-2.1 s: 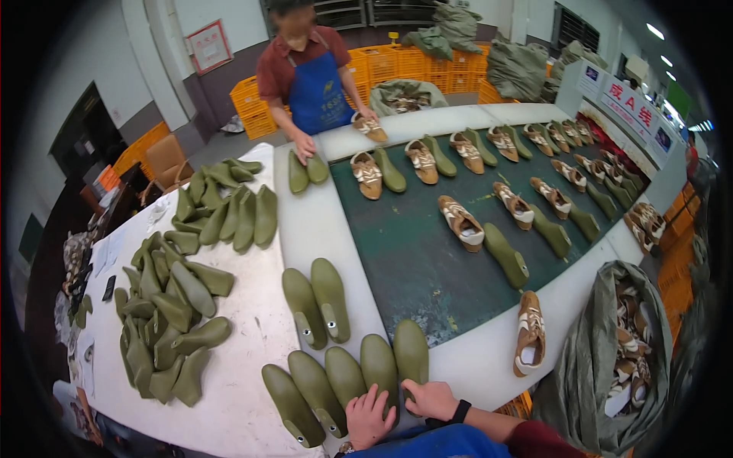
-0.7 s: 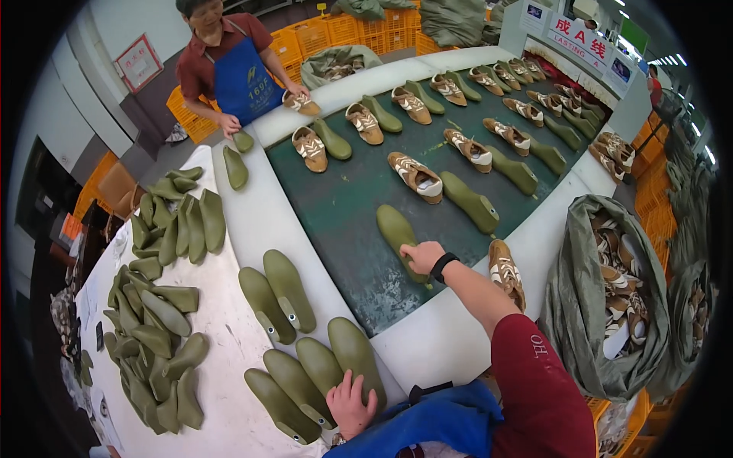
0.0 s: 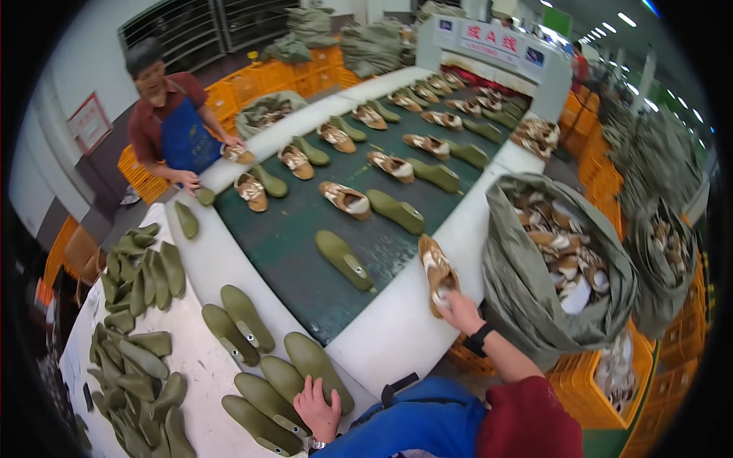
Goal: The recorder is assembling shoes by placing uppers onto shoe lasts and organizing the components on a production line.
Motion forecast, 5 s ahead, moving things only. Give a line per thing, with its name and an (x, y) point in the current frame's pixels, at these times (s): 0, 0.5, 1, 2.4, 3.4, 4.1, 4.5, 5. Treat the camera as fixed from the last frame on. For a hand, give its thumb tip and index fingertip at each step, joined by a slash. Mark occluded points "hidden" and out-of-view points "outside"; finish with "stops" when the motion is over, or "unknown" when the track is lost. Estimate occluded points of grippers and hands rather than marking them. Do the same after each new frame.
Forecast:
brown and white shoe upper: (438, 274) (290, 215) (307, 226) stops
brown and white shoe upper: hidden hidden hidden hidden (558, 195) (417, 272) (387, 327) (349, 365)
left hand: (335, 394)/(321, 383) (342, 398)/(326, 385) (340, 396)/(325, 385) (304, 397)/(300, 392) (293, 402)/(284, 392) (405, 299)/(390, 273) (386, 338)/(375, 333) (346, 373)/(339, 366)
right hand: (440, 308)/(443, 298) (310, 246)/(310, 235) (305, 284)/(294, 276) (355, 309)/(342, 293) (559, 204)/(562, 198) (432, 283)/(433, 243) (406, 331)/(393, 322) (372, 363)/(359, 357)

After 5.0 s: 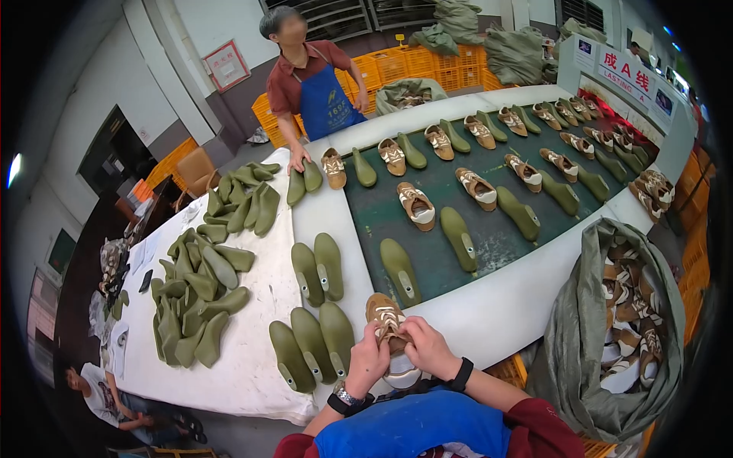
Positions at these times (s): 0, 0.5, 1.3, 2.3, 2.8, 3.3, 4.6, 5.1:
green shoe last: (400, 271) (400, 271) (400, 271) (400, 271) (400, 271) (400, 271) (419, 259) (425, 261)
brown and white shoe upper: (391, 334) (386, 332) (396, 331) (404, 325) (400, 322) (381, 276) (376, 217) (376, 217)
left hand: (384, 340)/(382, 332) (387, 338)/(384, 329) (392, 339)/(399, 328) (402, 341)/(404, 323) (386, 317)/(389, 305) (349, 339)/(340, 321) (346, 351)/(341, 343) (294, 349)/(280, 340)
right hand: (410, 342)/(402, 331) (408, 344)/(395, 334) (414, 346)/(405, 342) (422, 330)/(423, 314) (408, 343)/(409, 329) (393, 306)/(392, 293) (428, 288)/(424, 280) (339, 371)/(328, 345)

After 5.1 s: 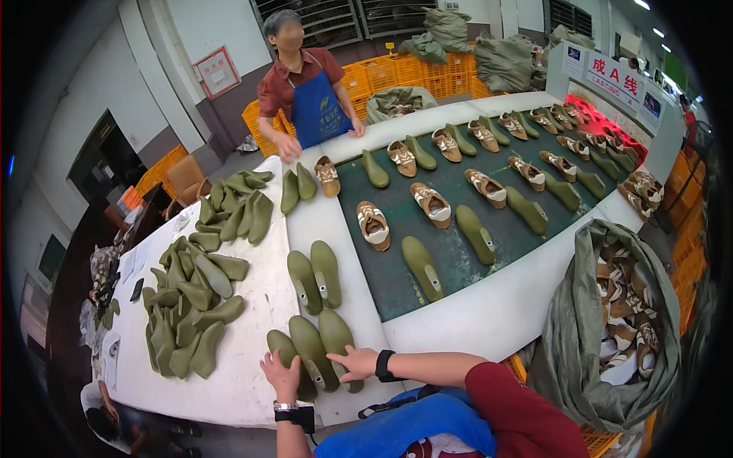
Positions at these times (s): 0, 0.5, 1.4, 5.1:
green shoe last: (339, 346) (353, 342) (421, 326) (454, 325)
green shoe last: (312, 352) (326, 346) (392, 326) (410, 323)
green shoe last: (287, 361) (306, 363) (370, 348) (370, 348)
left hand: (294, 360)/(280, 351) (311, 373)/(296, 359) (332, 282)/(312, 267) (108, 309)/(103, 289)
right hand: (342, 380)/(329, 354) (345, 373)/(333, 348) (417, 362)/(401, 332) unknown

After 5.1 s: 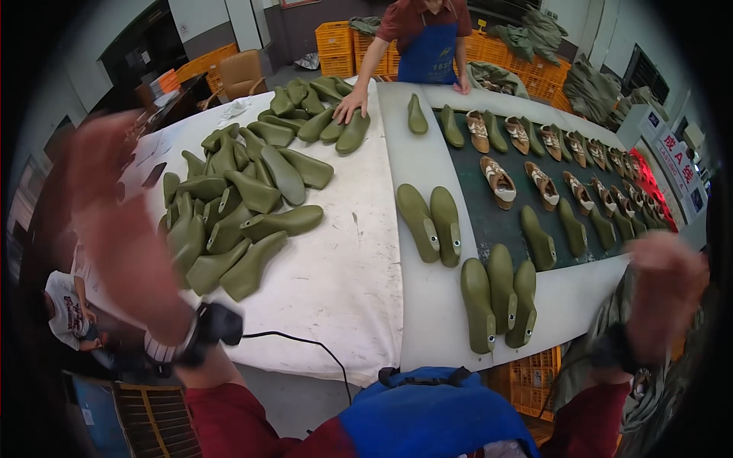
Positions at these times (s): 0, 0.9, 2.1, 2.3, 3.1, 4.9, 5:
green shoe last: (283, 222) (341, 194) (347, 204) (369, 224) (377, 221) stops
green shoe last: hidden hidden (284, 170) (284, 170) (313, 218) (351, 230) (351, 230)
green shoe last: (252, 266) (252, 266) (252, 266) (252, 266) (252, 266) (269, 273) (275, 278)
left hand: (175, 176)/(176, 135) (335, 206)/(320, 207) (352, 223)/(344, 200) (373, 233)/(367, 220) (296, 263)/(289, 253) (272, 291)/(256, 280) (280, 295)/(264, 286)

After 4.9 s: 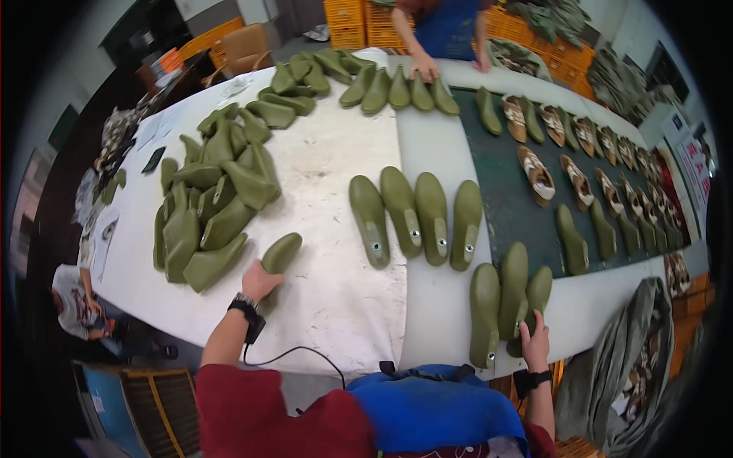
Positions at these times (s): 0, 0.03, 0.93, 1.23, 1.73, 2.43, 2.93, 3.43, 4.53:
green shoe last: (277, 261) (283, 267) (452, 318) stops
green shoe last: (214, 263) (214, 263) (214, 263) (230, 275) (389, 306) (395, 312) stops
green shoe last: (249, 184) (249, 184) (249, 184) (249, 184) (249, 184) (274, 176) (338, 126) stops
green shoe last: (262, 164) (262, 164) (262, 164) (262, 164) (262, 164) (263, 165) (263, 166) (300, 190) (340, 216)
green shoe last: (227, 223) (227, 223) (227, 223) (227, 223) (227, 223) (227, 223) (227, 223) (227, 223) (243, 229)
left hand: (280, 281)/(264, 267) (288, 285)/(273, 273) (251, 255)/(247, 238) (220, 295)/(209, 284) (386, 330)/(370, 295) (283, 192)/(290, 195) (279, 188)/(251, 180) (302, 232)/(292, 200) (238, 250)/(227, 247)

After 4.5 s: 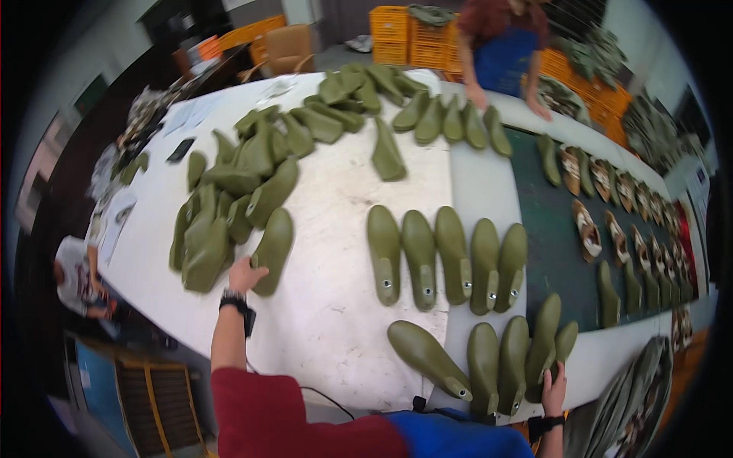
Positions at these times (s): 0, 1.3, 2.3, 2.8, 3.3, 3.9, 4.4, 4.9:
green shoe last: (564, 347) (571, 280) (607, 294) stops
green shoe last: (428, 358) (418, 354) (426, 349) (422, 348) (456, 357) (454, 365) stops
green shoe last: (273, 250) (370, 279) stops
brown and white shoe upper: hidden hidden hidden hidden (644, 402) (624, 376) (557, 370) (559, 363)
left hand: (264, 271)/(251, 265) (443, 367)/(427, 356) (442, 376)/(434, 364) (449, 371)/(442, 362) (487, 371)/(481, 355) (630, 377)/(627, 382) (580, 375)/(581, 383) (535, 392)/(565, 363)
right hand: (547, 373)/(559, 362) (565, 294)/(565, 279) (613, 364)/(616, 354) (589, 426)/(591, 423) (631, 413)/(626, 415) (617, 380)/(628, 366) (566, 381)/(557, 380) (566, 372)/(558, 367)

